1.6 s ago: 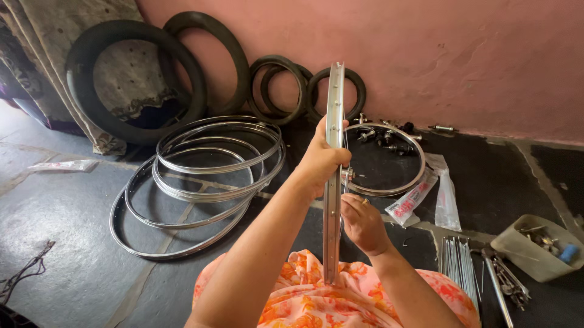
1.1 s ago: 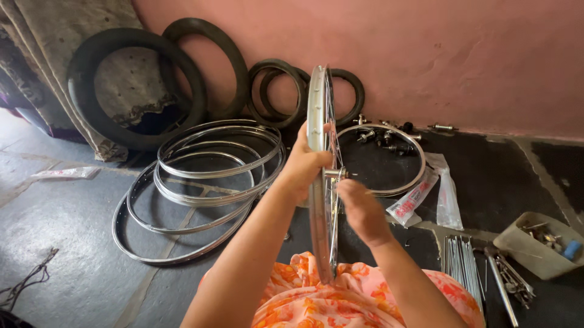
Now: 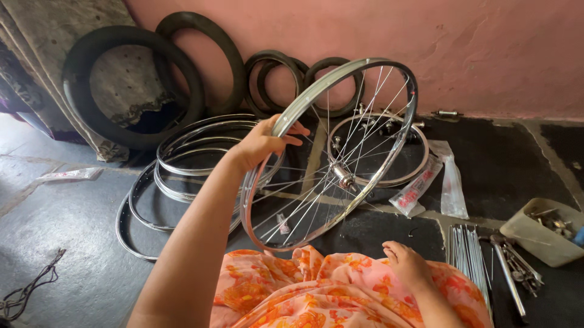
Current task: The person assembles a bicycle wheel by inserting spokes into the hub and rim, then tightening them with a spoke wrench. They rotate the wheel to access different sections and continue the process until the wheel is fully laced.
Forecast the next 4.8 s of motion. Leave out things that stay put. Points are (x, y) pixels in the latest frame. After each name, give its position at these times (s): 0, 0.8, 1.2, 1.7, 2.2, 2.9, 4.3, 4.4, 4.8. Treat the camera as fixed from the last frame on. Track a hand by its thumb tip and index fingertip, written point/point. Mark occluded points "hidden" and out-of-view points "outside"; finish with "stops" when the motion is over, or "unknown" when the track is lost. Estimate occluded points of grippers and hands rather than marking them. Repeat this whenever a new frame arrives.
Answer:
silver spoked bicycle wheel: (332, 162) (338, 167) (338, 160) (347, 157) (350, 156) (332, 156) (322, 167) stops
left hand: (278, 149)/(299, 125) (276, 176)/(275, 154) (342, 113)/(330, 112) (360, 86)/(345, 89) (362, 88)/(343, 89) (338, 110)/(328, 103) (292, 166)/(292, 133) (291, 164)/(292, 131) (295, 155)/(299, 125)
right hand: (385, 249)/(385, 242) (380, 252)/(380, 247) (382, 256)/(382, 250) (359, 231)/(359, 226) (372, 227)/(375, 226) (332, 248)/(333, 246) (357, 166)/(352, 176) (365, 165)/(362, 171) (352, 170)/(352, 181)

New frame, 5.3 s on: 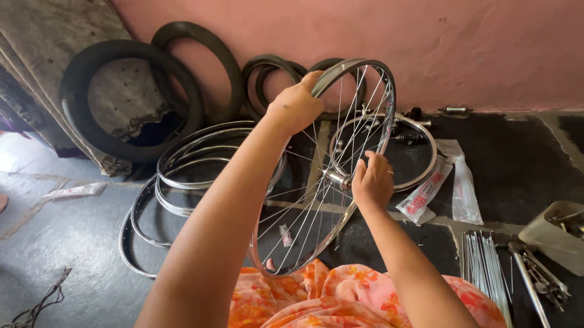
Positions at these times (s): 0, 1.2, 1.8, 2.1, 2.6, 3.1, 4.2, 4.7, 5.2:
silver spoked bicycle wheel: (328, 171) (341, 174) (377, 171) (375, 173) (375, 173) (370, 173) (367, 173) stops
left hand: (318, 102)/(322, 68) (348, 88)/(337, 79) (441, 92)/(415, 79) (441, 104)/(411, 82) (444, 110)/(416, 89) (436, 112)/(406, 95) (437, 114)/(408, 97) (435, 115)/(406, 101) (427, 116)/(405, 103)
right hand: (359, 161)/(368, 153) (340, 249)/(343, 239) (471, 232)/(470, 223) (470, 225)/(471, 219) (477, 228)/(474, 223) (463, 230)/(468, 226) (464, 230)/(472, 228) (461, 234)/(467, 230) (464, 235)/(459, 228)

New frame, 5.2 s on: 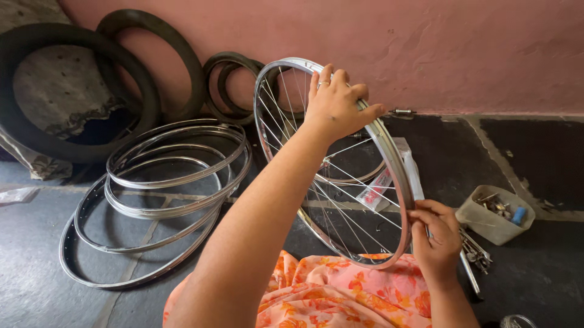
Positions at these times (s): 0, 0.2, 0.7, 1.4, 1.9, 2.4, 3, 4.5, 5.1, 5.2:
silver spoked bicycle wheel: (330, 164) (328, 164) (326, 166) (326, 166) (327, 166) (328, 166) (328, 166) (325, 167) (297, 169) (296, 168)
left hand: (384, 112)/(365, 101) (377, 114)/(360, 102) (368, 116)/(355, 105) (372, 117)/(357, 107) (372, 117)/(358, 107) (375, 118)/(361, 108) (371, 118)/(357, 107) (358, 116)/(353, 107) (288, 115)/(290, 65) (279, 116)/(281, 68)
right hand: (417, 217)/(413, 211) (411, 220)/(419, 212) (411, 223)/(416, 214) (403, 222)/(403, 216) (400, 221)/(402, 218) (404, 222)/(404, 219) (398, 223)/(400, 219) (399, 221)/(394, 208) (279, 218)/(273, 210) (279, 204)/(268, 199)

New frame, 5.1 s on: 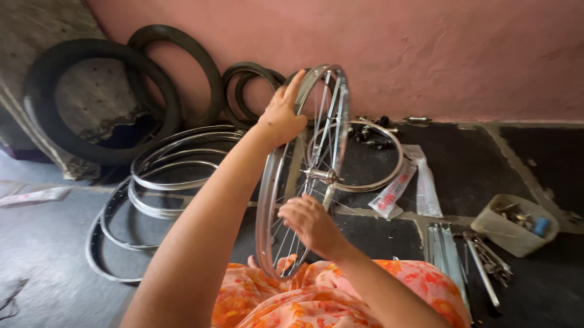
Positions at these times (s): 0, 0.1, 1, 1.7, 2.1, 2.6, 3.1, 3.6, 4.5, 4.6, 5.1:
silver spoked bicycle wheel: (308, 173) (307, 173) (314, 167) (313, 171) (314, 171) (312, 172) (308, 172) (308, 172) (329, 164) (336, 161) (343, 160)
left hand: (300, 121)/(302, 74) (291, 122)/(294, 76) (269, 123)/(293, 79) (275, 130)/(292, 81) (279, 132)/(295, 81) (283, 134)/(295, 82) (275, 138)/(287, 86) (276, 139)/(286, 86) (316, 130)/(315, 81) (321, 129)/(323, 80) (323, 127)/(329, 77)
right hand: (289, 221)/(284, 213) (290, 208)/(280, 202) (313, 200)/(301, 194) (297, 198)/(286, 187) (300, 195)/(289, 183) (289, 191)/(280, 181) (284, 191)/(278, 183) (290, 187)/(284, 179) (308, 191)/(304, 188) (308, 183)/(315, 187) (322, 182)/(319, 177)

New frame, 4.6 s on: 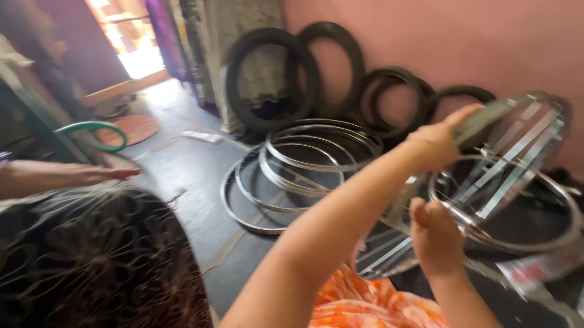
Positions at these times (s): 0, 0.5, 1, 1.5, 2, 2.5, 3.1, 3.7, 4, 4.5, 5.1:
silver spoked bicycle wheel: (458, 196) (467, 198) (468, 201) (464, 196) (413, 195) (411, 194) (409, 194) (413, 194) stops
left hand: (453, 156)/(479, 104) (456, 155)/(489, 102) (459, 154)/(494, 101) (467, 154)/(496, 100) (397, 150)/(418, 105) (385, 159)/(407, 108) (389, 158)/(408, 106) (395, 158)/(408, 108) (400, 158)/(409, 110) (405, 160)/(414, 109) (406, 162)/(414, 110)
right hand: (413, 206)/(420, 213) (430, 211)/(429, 205) (432, 212)/(429, 207) (424, 220)/(418, 214) (358, 225)/(353, 214) (351, 225)/(341, 208) (351, 212)/(345, 199) (357, 207)/(355, 193) (365, 204)/(364, 190) (369, 209)/(366, 195) (357, 202)/(350, 189)

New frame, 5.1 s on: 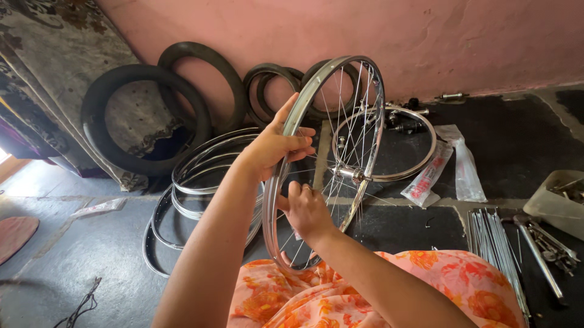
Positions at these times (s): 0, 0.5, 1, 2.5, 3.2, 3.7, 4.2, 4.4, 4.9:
silver spoked bicycle wheel: (330, 168) (326, 168) (331, 170) (330, 185) (324, 183) (334, 183) (314, 181) (307, 180) (302, 180)
single thin metal spoke: hidden hidden (314, 182) (317, 195) (337, 184) (384, 179) (547, 211) hidden hidden
left hand: (307, 144)/(294, 96) (300, 148)/(287, 100) (311, 143)/(296, 106) (323, 193)/(323, 188) (309, 262)/(296, 211) (304, 265)/(307, 220) (284, 260)/(285, 214) (280, 256)/(276, 208) (268, 250)/(266, 204)
right hand: (289, 197)/(276, 189) (294, 200)/(295, 191) (359, 175)/(361, 168) (359, 187)/(356, 185) (362, 171)/(361, 172) (435, 161)/(431, 162) outside outside/(573, 290) (537, 301)/(559, 299)

